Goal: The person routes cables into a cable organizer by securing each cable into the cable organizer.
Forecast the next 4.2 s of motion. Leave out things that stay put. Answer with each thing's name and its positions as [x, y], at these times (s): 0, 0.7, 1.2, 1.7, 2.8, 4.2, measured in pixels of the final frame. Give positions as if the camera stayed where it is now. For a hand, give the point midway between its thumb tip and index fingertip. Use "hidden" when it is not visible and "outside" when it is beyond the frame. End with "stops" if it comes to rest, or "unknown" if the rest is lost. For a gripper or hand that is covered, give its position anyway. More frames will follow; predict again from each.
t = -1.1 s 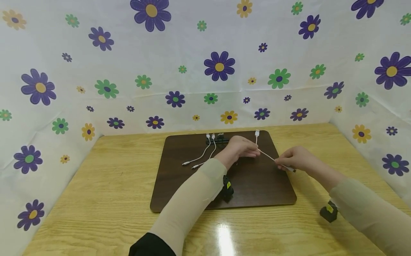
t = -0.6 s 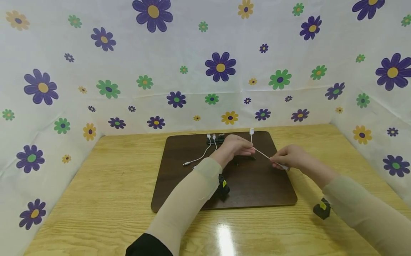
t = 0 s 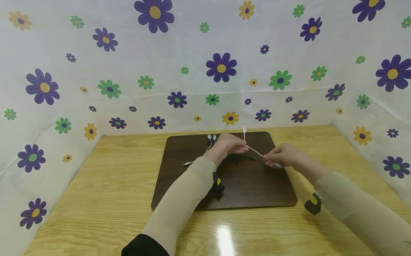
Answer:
white USB cable: [256, 152] [247, 148] [243, 147] [240, 147] stops
left hand: [237, 142] [229, 139] [226, 140] [222, 141] stops
right hand: [254, 158] [245, 154] [242, 152] stops

